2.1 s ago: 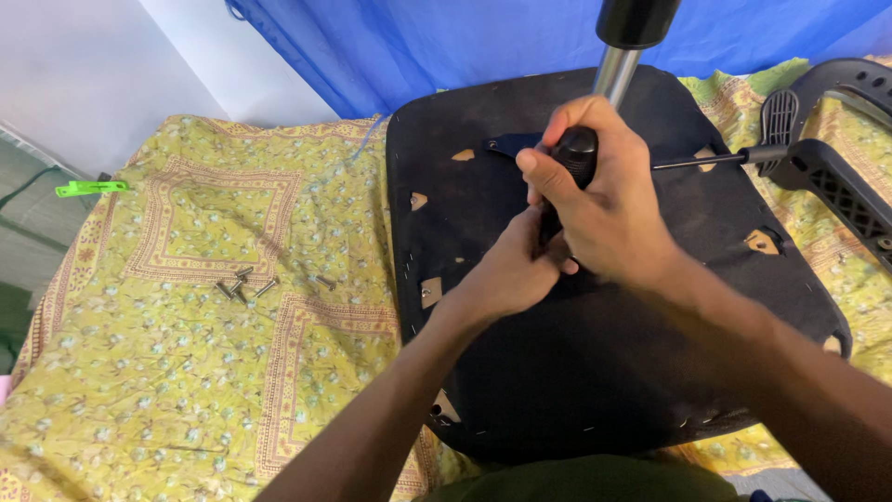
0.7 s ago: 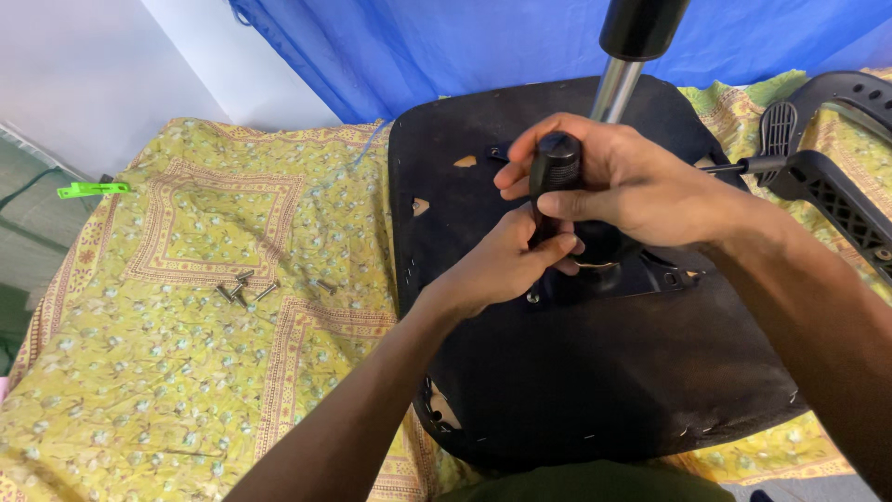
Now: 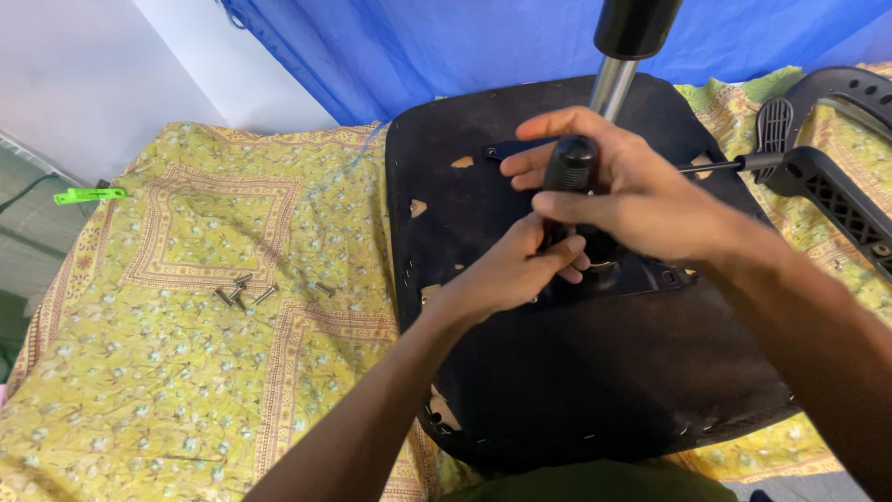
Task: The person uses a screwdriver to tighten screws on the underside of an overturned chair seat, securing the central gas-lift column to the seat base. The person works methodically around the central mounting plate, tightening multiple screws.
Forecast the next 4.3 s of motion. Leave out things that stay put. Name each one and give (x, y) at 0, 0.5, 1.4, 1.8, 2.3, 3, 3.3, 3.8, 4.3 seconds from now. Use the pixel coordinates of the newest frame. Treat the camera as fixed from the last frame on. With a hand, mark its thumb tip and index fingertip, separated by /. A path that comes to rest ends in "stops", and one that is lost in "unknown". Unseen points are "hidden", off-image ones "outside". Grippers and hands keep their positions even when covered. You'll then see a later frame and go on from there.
black-handled screwdriver: (560, 204) (564, 205) (554, 203) (563, 193) (398, 192) (384, 260) (386, 270) (357, 273) (345, 284)
left hand: (581, 239)/(583, 241) (569, 252)/(577, 211) (572, 243)/(585, 235) (575, 229)/(574, 209) (417, 210)/(423, 239) (376, 273)/(386, 305) (355, 277)/(370, 298) (271, 292)/(269, 280) (274, 303)/(272, 293)
right hand: (545, 202)/(534, 143) (529, 195)/(577, 157) (528, 210)/(577, 169) (537, 195)/(561, 149) (532, 249)/(527, 223) (381, 319)/(391, 283) (366, 265)/(377, 279) (366, 249)/(374, 262) (361, 285)/(366, 276)

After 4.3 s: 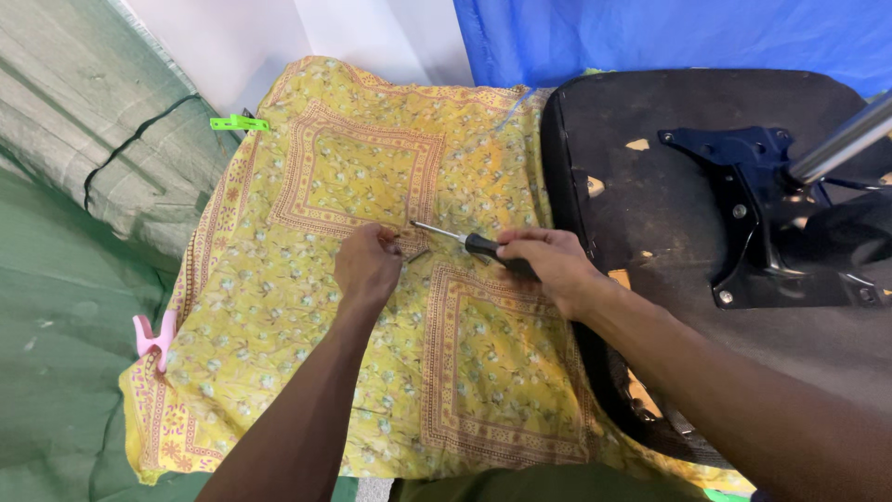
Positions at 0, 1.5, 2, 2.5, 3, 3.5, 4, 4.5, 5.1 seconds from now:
black-handled screwdriver: (481, 245) outside outside outside outside outside outside outside outside
black chair seat with gas-lift column: (780, 259) (780, 259) (736, 272) (741, 258) (751, 251) (746, 244) (788, 260) stops
silver screw: (394, 240) (740, 217) outside outside outside (889, 237) outside outside outside
left hand: (392, 252)/(390, 241) (706, 226)/(674, 224) (867, 247)/(782, 194) (865, 234)/(776, 207) (861, 261)/(787, 228) (814, 241)/(761, 222) outside/(884, 245) (880, 265)/(874, 251) outside
right hand: (503, 250)/(499, 241) (831, 210)/(841, 246) (876, 203)/(888, 182) outside outside outside outside (882, 236)/(871, 248) outside

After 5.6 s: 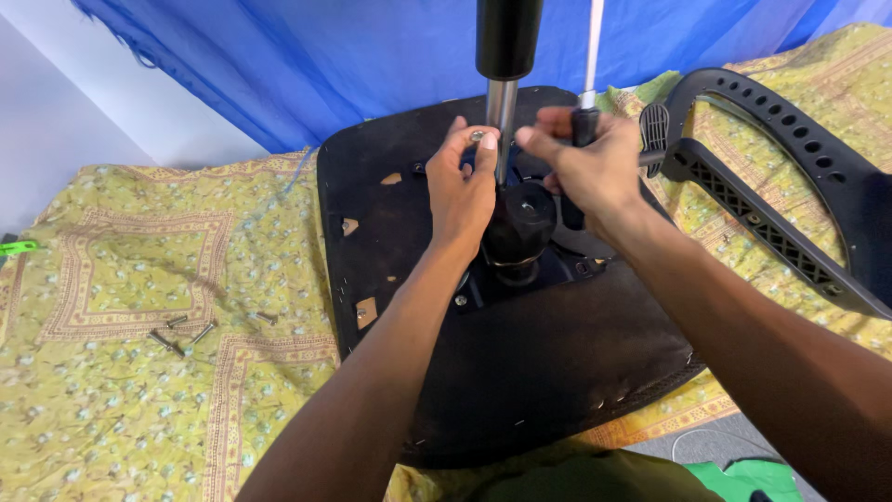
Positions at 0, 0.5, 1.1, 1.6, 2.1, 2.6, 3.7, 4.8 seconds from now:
black-handled screwdriver: (585, 119) (539, 82) (540, 81) (545, 73) (558, 64) (586, 123) (632, 164) (615, 180)
black chair seat with gas-lift column: (513, 272) (505, 276) (505, 275) (515, 270) (535, 260) (492, 265) stops
silver screw: (477, 137) (480, 117) (477, 112) (488, 109) (503, 102) (573, 168) (541, 263) (540, 265)
left hand: (495, 127)/(499, 122) (493, 123)/(503, 124) (493, 107)/(502, 116) (504, 104)/(508, 112) (520, 96)/(524, 103) (589, 167)/(573, 160) (542, 265)/(538, 259) (542, 267)/(533, 260)
right hand: (524, 132)/(541, 122) (473, 83)/(491, 83) (482, 79)/(489, 89) (492, 78)/(494, 87) (509, 75)/(507, 90) (555, 146)/(550, 130) (639, 144)/(641, 106) (609, 171)/(600, 123)

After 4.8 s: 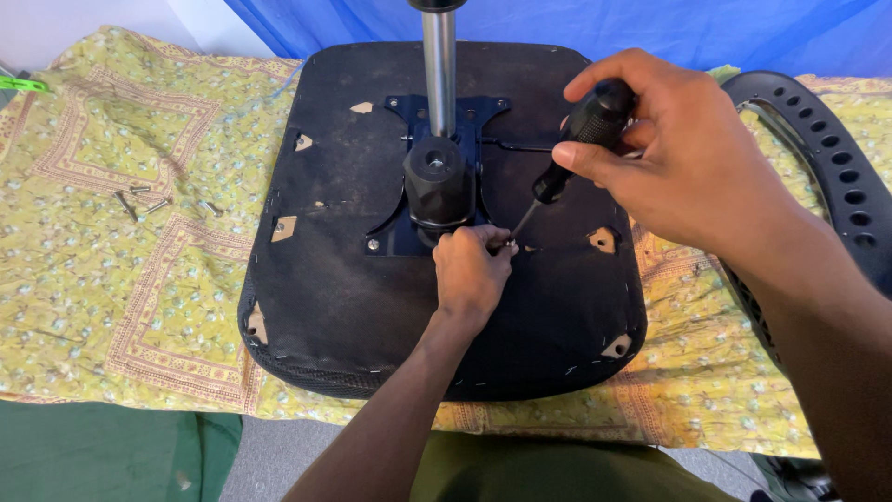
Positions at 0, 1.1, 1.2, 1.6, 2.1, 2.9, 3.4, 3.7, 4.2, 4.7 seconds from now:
black-handled screwdriver: (569, 160) (555, 152) (550, 154) (537, 146) (518, 155) (532, 171) (535, 167) (533, 166) (538, 159) (531, 152)
left hand: (510, 245)/(506, 235) (516, 246)/(511, 230) (516, 246)/(512, 231) (530, 242)/(517, 234) (526, 237)/(525, 228) (530, 224)/(527, 222) (539, 219)/(535, 219) (575, 194)/(537, 148) (563, 194)/(553, 197) (561, 185)/(541, 169)
right hand: (562, 147)/(573, 91) (528, 156)/(571, 108) (537, 164)/(576, 122) (533, 153)/(546, 86) (516, 155)/(482, 104) (546, 190)/(518, 138) (525, 177)/(538, 113) (520, 185)/(510, 139) (538, 169)/(499, 116) (500, 157)/(532, 96)

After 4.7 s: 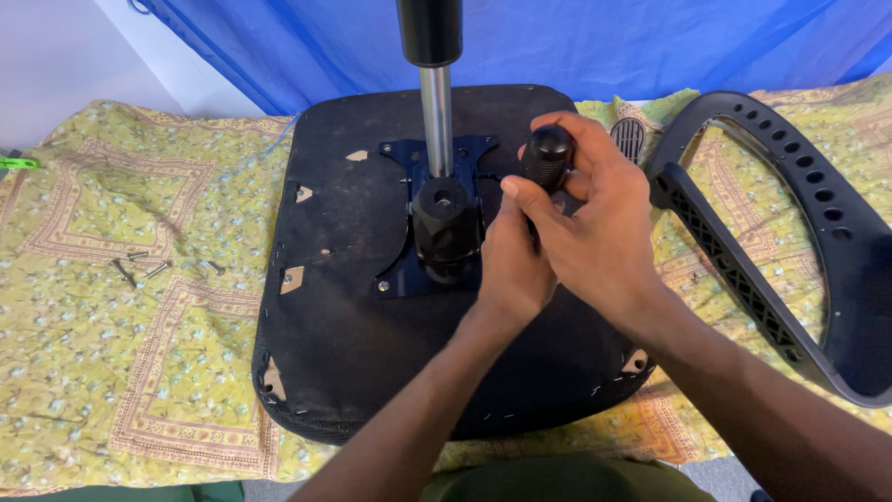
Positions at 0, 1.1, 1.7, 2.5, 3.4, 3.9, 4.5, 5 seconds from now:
black-handled screwdriver: (539, 181) (553, 180) (553, 178) (576, 183) (567, 191) (566, 187) (559, 196) (574, 192)
left hand: (568, 209)/(546, 196) (564, 217)/(560, 220) (557, 223)/(548, 186) (581, 224)/(571, 201) (567, 233)/(564, 213) (567, 233)/(554, 199) (574, 242)/(561, 248) (572, 231)/(562, 197)
right hand: (515, 188)/(539, 132) (570, 189)/(535, 129) (532, 183)/(557, 122) (554, 185)/(559, 145) (533, 198)/(551, 152) (533, 179)/(553, 137) (551, 215)/(529, 176) (542, 190)/(573, 143)

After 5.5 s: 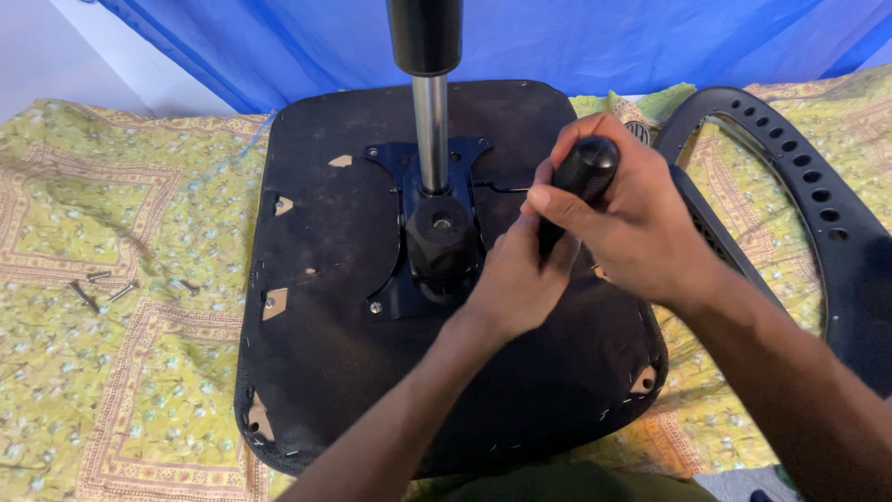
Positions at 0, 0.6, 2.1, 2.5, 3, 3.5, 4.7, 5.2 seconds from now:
black-handled screwdriver: (570, 199) (557, 212) (556, 211) (563, 208) (562, 198) (557, 196) (554, 203) (570, 191)
left hand: (575, 232)/(558, 225) (564, 252)/(564, 244) (570, 237)/(555, 208) (571, 243)/(558, 229) (572, 239)/(559, 258) (562, 244)/(534, 212) (561, 246)/(555, 250) (567, 235)/(546, 228)
right hand: (534, 196)/(557, 168) (551, 226)/(519, 169) (529, 214)/(548, 162) (545, 220)/(541, 176) (543, 207)/(532, 174) (525, 198)/(554, 155) (545, 215)/(531, 179) (540, 180)/(573, 140)

